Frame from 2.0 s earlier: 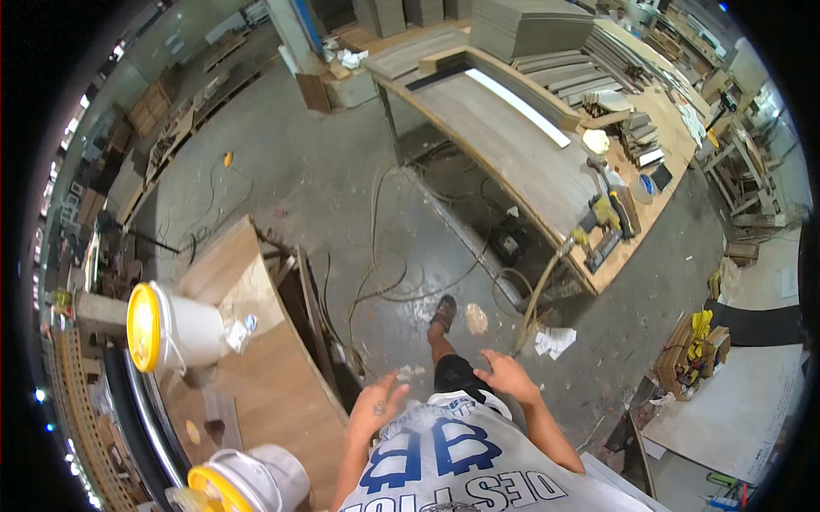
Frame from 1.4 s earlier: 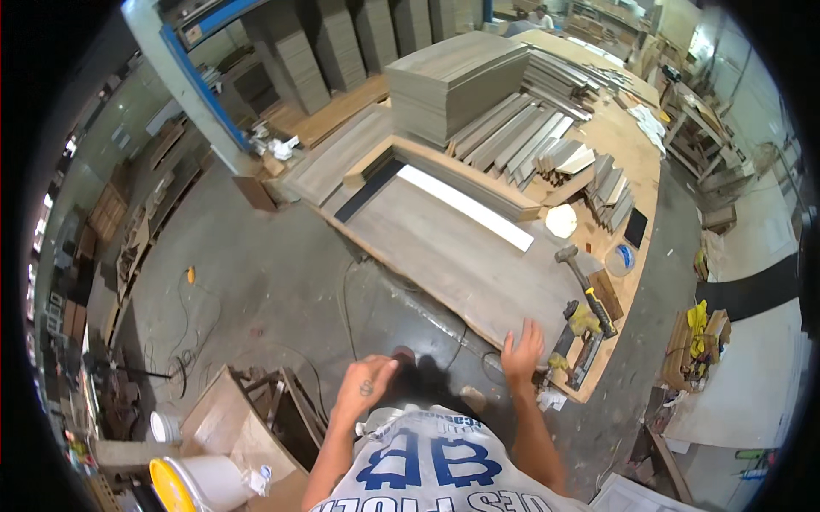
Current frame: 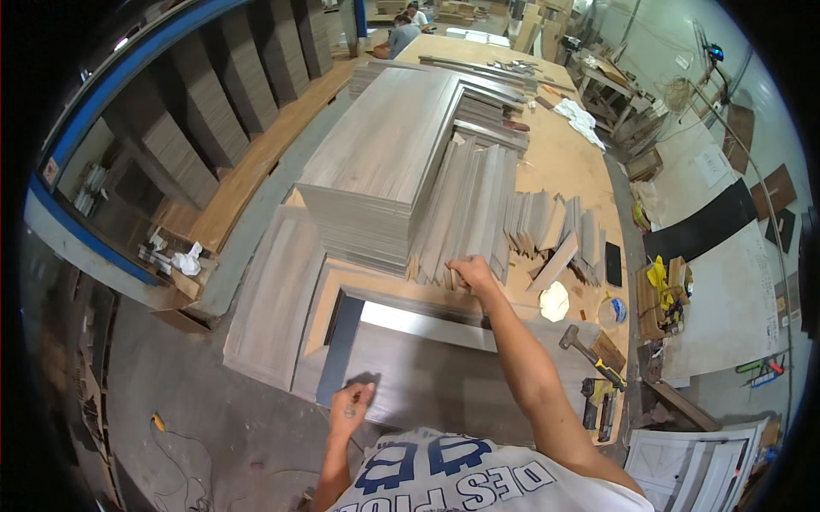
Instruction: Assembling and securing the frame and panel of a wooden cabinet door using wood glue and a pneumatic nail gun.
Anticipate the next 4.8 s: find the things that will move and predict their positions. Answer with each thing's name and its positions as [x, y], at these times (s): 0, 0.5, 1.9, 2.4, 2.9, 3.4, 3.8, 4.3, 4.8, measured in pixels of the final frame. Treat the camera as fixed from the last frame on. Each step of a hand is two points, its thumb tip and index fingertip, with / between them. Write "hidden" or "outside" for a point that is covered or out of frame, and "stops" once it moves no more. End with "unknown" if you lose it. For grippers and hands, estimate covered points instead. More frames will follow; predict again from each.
L-shaped wooden frame half: [384, 284] [384, 284] [384, 284] [384, 284] [384, 284] [380, 282] [382, 291] [417, 341] [423, 337]
long mitered wooden strip: [477, 211] [532, 285] [611, 422] [579, 413] [512, 259] [498, 203] stops
long mitered wooden strip: hidden [440, 208] [465, 335] [452, 309] [477, 199] [478, 188] stops
left hand: [374, 386]/[368, 392] [436, 276]/[428, 263] [407, 401]/[404, 414] [406, 381]/[385, 373] [469, 236]/[461, 238] [322, 328]/[305, 314] [329, 338]/[311, 327] [363, 379]/[356, 369] [355, 337]/[340, 324]
right hand: [448, 262]/[458, 271] [502, 343]/[503, 315] [605, 414]/[599, 400] [592, 406]/[586, 399] [498, 265]/[496, 266] [446, 304]/[448, 276] [457, 321]/[457, 292] [480, 371]/[481, 355] [461, 336]/[461, 319]

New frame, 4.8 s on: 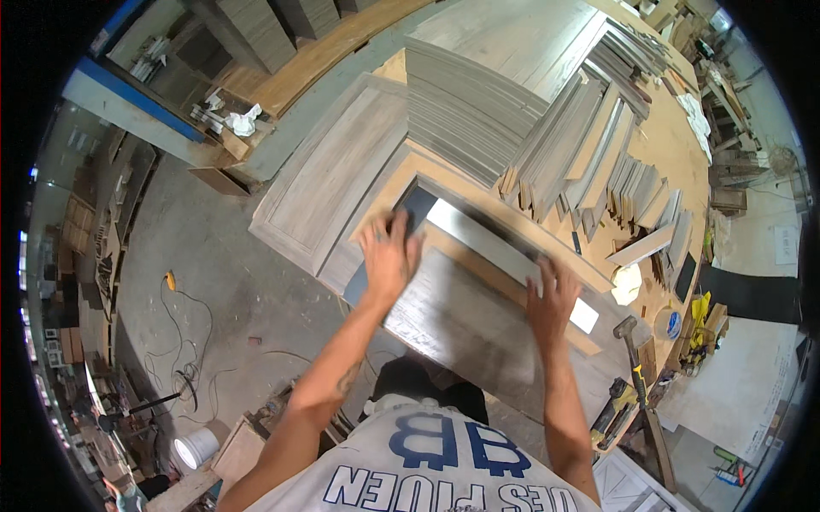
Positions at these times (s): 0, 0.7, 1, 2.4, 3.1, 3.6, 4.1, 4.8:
yellow pneumatic nail gun: [612, 412] [612, 412] [612, 412] [612, 412] [612, 412] [617, 407] [605, 400] [611, 384]
L-shaped wooden frame half: [477, 265] [477, 265] [477, 265] [498, 283] [506, 285] [528, 300] [540, 308] [547, 311]
L-shaped wooden frame half: [461, 198] [585, 295] [585, 416] [502, 391] [501, 390] [544, 403] stops
left hand: [417, 236]/[405, 216] [544, 248]/[580, 190] [506, 423]/[540, 387] [411, 352]/[440, 337] [412, 355]/[441, 338] [580, 365]/[593, 343] stops
right hand: [533, 279]/[542, 261] [520, 391]/[532, 370] [508, 427]/[518, 414] [559, 388]/[586, 381] [563, 388]/[588, 382] [602, 419]/[623, 415] [605, 401]/[613, 408] [610, 384]/[617, 393]

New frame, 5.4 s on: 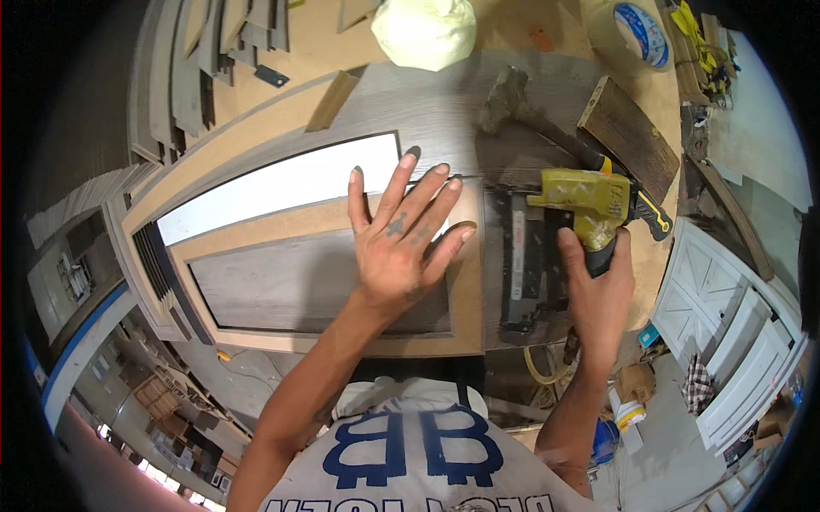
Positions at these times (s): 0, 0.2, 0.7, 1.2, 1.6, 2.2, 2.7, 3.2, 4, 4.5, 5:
yellow pneumatic nail gun: [564, 230] [604, 272] [381, 441] [291, 406] [293, 402] [247, 364] [243, 362] [241, 359] [239, 352] [242, 352] [263, 404]
L-shaped wooden frame half: [288, 225] [226, 251] [207, 256] [185, 280] [190, 269] [189, 267] [188, 262] [188, 261] [192, 254] [218, 229] [249, 204]
L-shaped wooden frame half: [404, 346] [343, 361] [292, 354] [262, 351] [274, 349] [278, 333] [291, 327] [292, 316] [292, 297] [331, 293] [373, 288]
left hand: [463, 233]/[454, 186] [362, 248]/[333, 194] [232, 334]/[204, 273] [230, 340]/[197, 281] [232, 331]/[195, 272] [230, 324]/[198, 272] [231, 327]/[219, 295] stops
right hand: [571, 234]/[598, 237] [613, 286]/[636, 269] [396, 444]/[396, 442] [297, 410]/[309, 405] [297, 406]/[315, 393] [239, 373]/[245, 351] [242, 372]/[246, 349] [237, 369]/[242, 348] [228, 365]/[234, 342] [231, 363]/[234, 348] [262, 406]/[262, 402]

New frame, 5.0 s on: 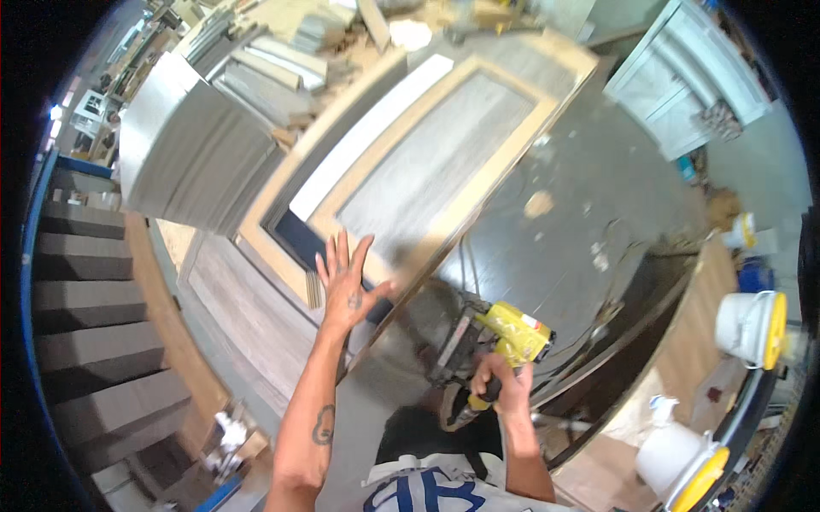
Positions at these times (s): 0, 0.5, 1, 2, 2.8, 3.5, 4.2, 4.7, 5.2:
yellow pneumatic nail gun: [493, 343] [583, 80] [538, 54] stops
pale yellow glue bag: [410, 35] [410, 35] [410, 35] [410, 35] outside [384, 62] [381, 192] [402, 183] [396, 157]
L-shaped wooden frame half: [378, 147] [387, 147] [381, 171] stops
L-shaped wooden frame half: [493, 173] [493, 192] [485, 184] stops
grey wood-grain cabinet door: hidden hidden hidden hidden hidden [268, 322] [280, 323] [262, 330] [255, 333]
left hand: [394, 289]/[368, 239] [373, 269]/[350, 242] [459, 199]/[448, 214] unknown
right hand: [494, 358]/[490, 364] [586, 80]/[595, 91] [506, 13]/[509, 15] [351, 48]/[351, 50] outside [364, 52]/[343, 74] [344, 169]/[359, 179] [376, 164]/[384, 187] [378, 126]/[385, 156]

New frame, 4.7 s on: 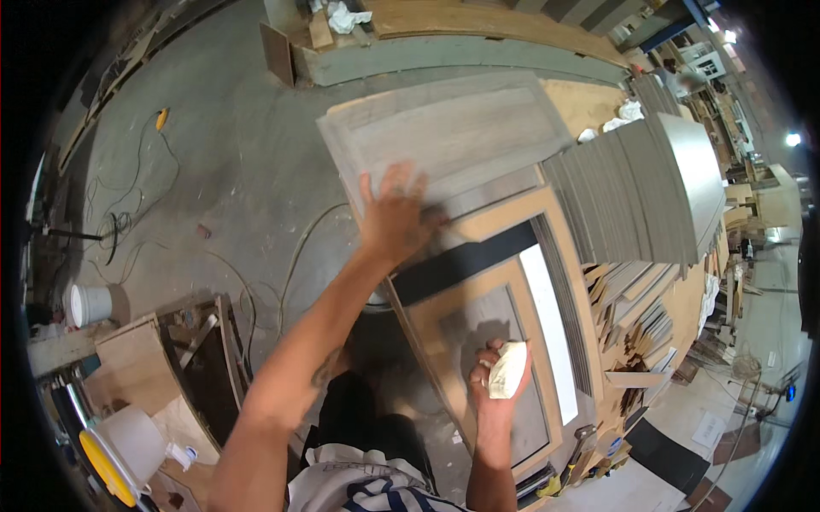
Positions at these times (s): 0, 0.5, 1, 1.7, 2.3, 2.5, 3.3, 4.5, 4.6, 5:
pale yellow glue bag: [507, 370] [529, 372] [523, 390] [461, 336] [436, 314] [435, 313] [421, 313] [443, 318] [448, 321] [445, 306]
grey wood-grain cabinet door: [446, 138] [446, 128] [437, 134] [441, 164] stops
left hand: [433, 215]/[421, 174] [427, 211]/[437, 172] [422, 215]/[437, 173] [402, 207]/[362, 197] [403, 208]/[369, 199] stops
right hand: [531, 344]/[509, 344] [558, 363]/[533, 357] [559, 380]/[531, 372] [489, 314]/[502, 314] [465, 289]/[477, 293] [468, 288]/[479, 292] [451, 291]/[469, 292] [484, 297]/[497, 301] [493, 302]/[504, 305] [484, 289]/[491, 295]

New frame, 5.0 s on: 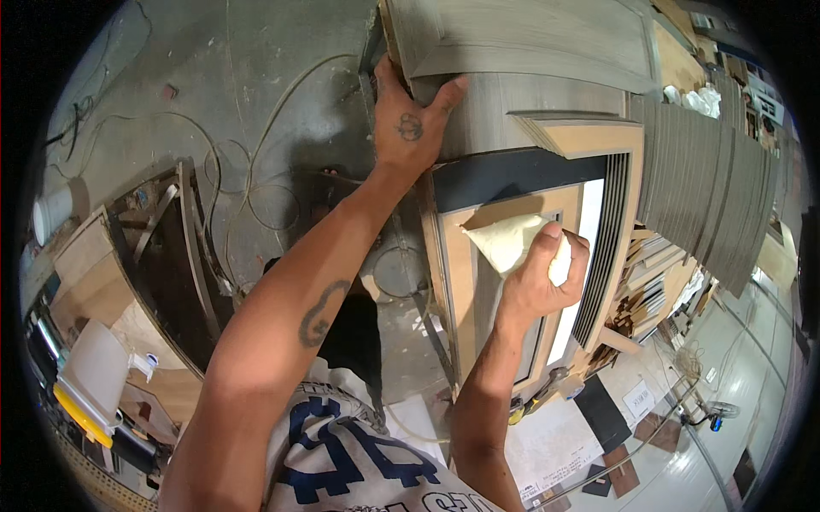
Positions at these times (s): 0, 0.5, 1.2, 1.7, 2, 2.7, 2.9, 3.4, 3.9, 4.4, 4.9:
pale yellow glue bag: [515, 243] [511, 234] [551, 229] [578, 221] [590, 222] [602, 230] [599, 242] [591, 280] [581, 317] [569, 352] [556, 379]
left hand: [470, 85]/[408, 55] [467, 83]/[411, 62] [464, 84]/[407, 59] [454, 82]/[398, 57] [457, 81]/[402, 55] [450, 77]/[405, 56] [445, 75]/[394, 57] [435, 61]/[379, 47] [430, 57]/[385, 39] [419, 43]/[400, 38] [401, 24]/[388, 15]
right hand: [551, 224]/[552, 231] [545, 212]/[545, 218] [586, 210]/[585, 222] [612, 207]/[609, 218] [621, 208]/[617, 218] [629, 220]/[625, 229] [624, 233]/[620, 241] [610, 270]/[608, 280] [597, 310]/[595, 320] [582, 346]/[580, 354] [569, 376]/[566, 382]

